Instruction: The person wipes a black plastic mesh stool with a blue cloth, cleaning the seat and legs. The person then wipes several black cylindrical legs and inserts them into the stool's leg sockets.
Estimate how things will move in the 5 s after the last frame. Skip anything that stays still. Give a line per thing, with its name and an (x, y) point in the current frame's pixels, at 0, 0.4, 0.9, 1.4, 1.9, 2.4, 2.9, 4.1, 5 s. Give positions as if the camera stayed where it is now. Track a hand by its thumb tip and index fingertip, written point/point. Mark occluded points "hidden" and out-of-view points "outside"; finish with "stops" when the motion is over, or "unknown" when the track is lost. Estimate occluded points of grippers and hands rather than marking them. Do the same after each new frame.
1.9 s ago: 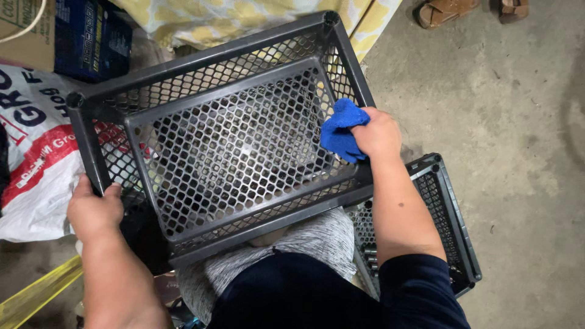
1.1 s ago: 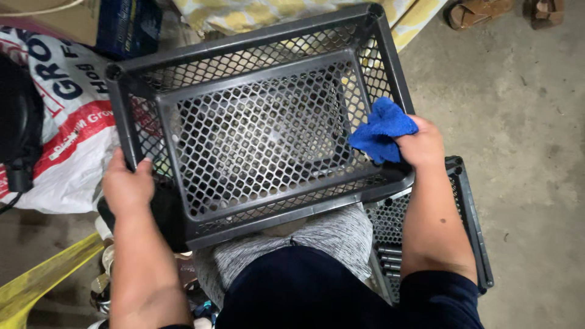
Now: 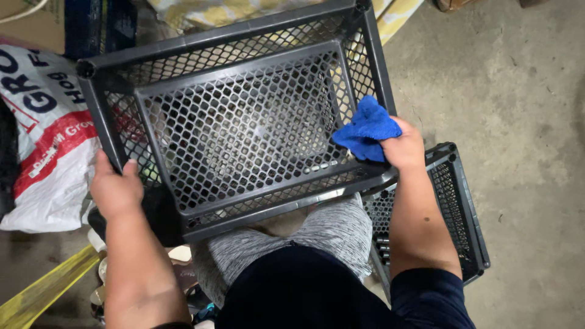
black plastic mesh basket tray: (245, 126) (244, 127) (249, 132) (249, 136) (247, 136) (256, 137) (281, 147) (351, 136) (317, 150)
blue cloth: (366, 130) (393, 134) (403, 136) (401, 133) (393, 134) (398, 137) (460, 154) (394, 191) (419, 180)
left hand: (133, 162)/(101, 149) (137, 203)/(132, 193) (132, 204)/(127, 198) (122, 210)/(125, 209) (131, 208)/(134, 207) (136, 201)/(128, 198) (355, 193)/(348, 172) (425, 205)/(399, 162) (418, 203)/(406, 163)
right hand: (376, 130)/(379, 121) (402, 132)/(403, 119) (417, 127)/(410, 118) (410, 127)/(410, 117) (403, 126)/(405, 116) (408, 132)/(411, 119) (470, 152)/(500, 139) (392, 187)/(387, 162) (426, 174)/(425, 157)

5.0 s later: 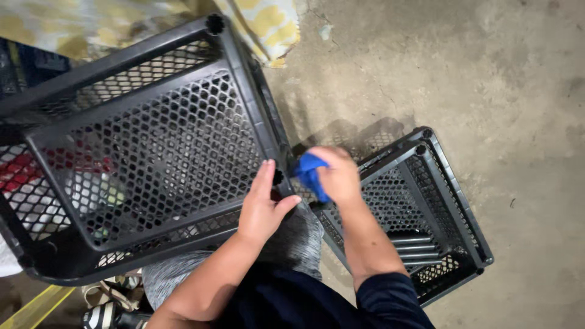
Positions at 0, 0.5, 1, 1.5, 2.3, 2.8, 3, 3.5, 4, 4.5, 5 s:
black plastic mesh basket tray: (151, 160) (180, 159) (222, 136) (233, 132) (228, 128) (226, 123) (225, 126) (222, 132) (224, 141) (248, 130) (269, 146)
blue cloth: (311, 174) (295, 159) (310, 141) (317, 140) (309, 138) (312, 134) (313, 134) (267, 145) (183, 181) (125, 170) (119, 172)
left hand: (297, 199)/(270, 160) (126, 226)/(109, 223) (69, 233)/(51, 232) (70, 226)/(66, 220) (85, 218)/(63, 217) (88, 216)/(66, 218) (85, 217)/(64, 219) (87, 225)/(71, 222) (100, 228)/(67, 233) (56, 166)/(50, 162) (62, 115)/(70, 108)
right hand: (321, 167)/(313, 149) (282, 175)/(298, 141) (292, 144)/(313, 130) (302, 139)/(321, 130) (289, 147)/(314, 129) (292, 142)/(318, 126) (293, 143)/(320, 127) (270, 146)/(279, 140) (184, 180)/(185, 149) (120, 166)/(122, 150) (117, 168)/(123, 153)

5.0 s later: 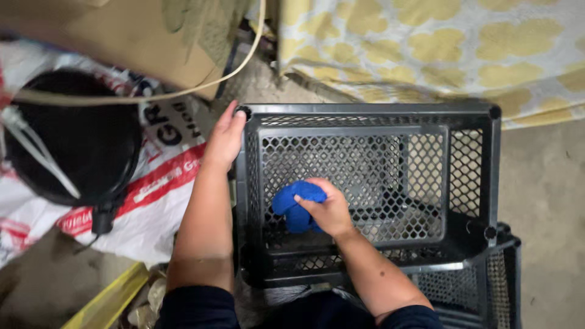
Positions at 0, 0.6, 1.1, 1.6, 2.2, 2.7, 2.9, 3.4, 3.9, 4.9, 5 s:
black plastic mesh basket tray: (356, 187) (342, 194) (315, 195) stops
blue cloth: (297, 204) (293, 200) (329, 219) (410, 307) outside outside outside outside outside outside outside
black cylindrical leg: hidden hidden (403, 285) (403, 285) (403, 285) (403, 285) (403, 285) (402, 285) (394, 283) (328, 260) (328, 262)
left hand: (242, 114)/(237, 102) (233, 114)/(226, 101) (249, 174)/(231, 148) (379, 298)/(383, 277) outside outside outside/(455, 323) outside/(459, 321) outside outside outside
right hand: (298, 199)/(305, 183) (296, 197)/(306, 183) (334, 225)/(343, 209) (396, 325)/(421, 289) outside outside outside outside outside outside outside

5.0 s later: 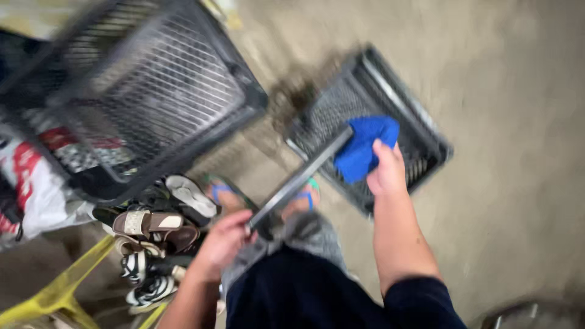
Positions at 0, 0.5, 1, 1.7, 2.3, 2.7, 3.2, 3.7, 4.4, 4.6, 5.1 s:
blue cloth: (366, 146) (230, 184) (49, 289) (34, 264) outside outside outside (32, 293) outside (51, 319) outside
black cylindrical leg: (300, 178) (263, 180) (216, 206) (215, 176) (227, 170) (193, 145) (231, 150) (191, 135) (180, 141) (180, 134) (160, 213)
left hand: (246, 227)/(252, 213) (171, 292)/(179, 271) outside/(132, 301) (169, 280)/(145, 263) (152, 328)/(198, 286) (178, 290)/(155, 258) (198, 298)/(197, 257) (144, 300)/(170, 258) (115, 302)/(162, 284) (120, 296)/(157, 263) outside
right hand: (374, 148)/(374, 130) (231, 185)/(224, 159) (79, 309)/(21, 278) (33, 290)/(2, 255) outside outside outside (19, 317)/(7, 279) outside outside/(27, 305) outside

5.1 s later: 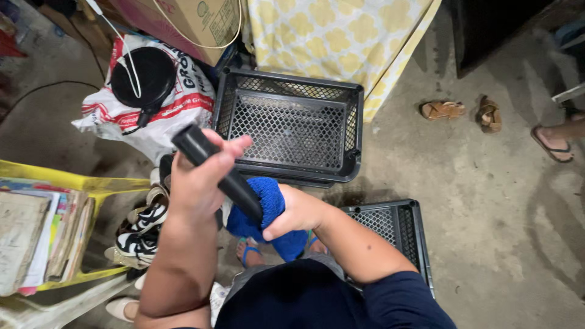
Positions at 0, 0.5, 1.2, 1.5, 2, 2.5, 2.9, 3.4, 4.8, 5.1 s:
blue cloth: (267, 216) (274, 205) (287, 198) (322, 164) (390, 125) (416, 118) (429, 102) (375, 139) (272, 91) (266, 94)
black cylindrical leg: (229, 181) (197, 171) (172, 194) (220, 202) (294, 177) (325, 174) (324, 154) (313, 159) (213, 74) (215, 69)
left hand: (229, 154)/(219, 136) (151, 150)/(155, 130) (79, 188)/(100, 176) (160, 235)/(159, 205) (208, 213)/(219, 209) (261, 214)/(265, 212) (261, 193)/(248, 182) (336, 157)/(317, 141) (218, 73)/(206, 61) (220, 67)/(209, 56)
right hand: (267, 239)/(238, 196) (271, 227)/(265, 183) (277, 216)/(284, 174) (315, 162)/(315, 148) (372, 129)/(383, 104) (402, 108)/(416, 100) (418, 95)/(438, 80) (370, 134)/(374, 121) (265, 93)/(278, 79) (258, 97)/(271, 85)

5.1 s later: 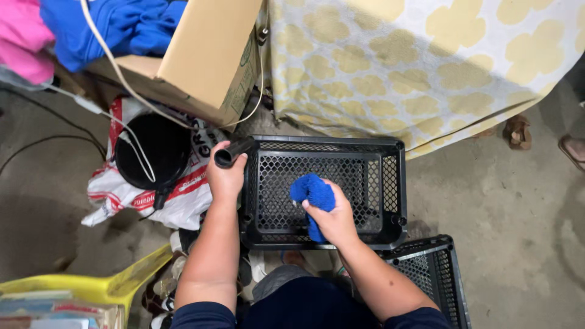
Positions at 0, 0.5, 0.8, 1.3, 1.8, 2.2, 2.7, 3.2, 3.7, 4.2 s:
blue cloth: (313, 197) (305, 195) (304, 193) (302, 193) (302, 193) (302, 199) (321, 214) (383, 294) outside outside
black cylindrical leg: (235, 151) (235, 144) (236, 140) (231, 132) (231, 134) (229, 133) (212, 126) stops
left hand: (244, 155)/(228, 143) (244, 146)/(229, 135) (245, 140)/(232, 129) (241, 131)/(233, 130) (241, 133)/(217, 123) (241, 134)/(228, 129) (266, 191)/(258, 183) (376, 292)/(375, 275) outside outside
right hand: (305, 203)/(316, 183) (297, 201)/(307, 182) (297, 199)/(306, 181) (295, 198)/(306, 181) (294, 199)/(306, 182) (295, 203)/(307, 186) (314, 219)/(320, 203) (381, 312)/(391, 279) outside outside

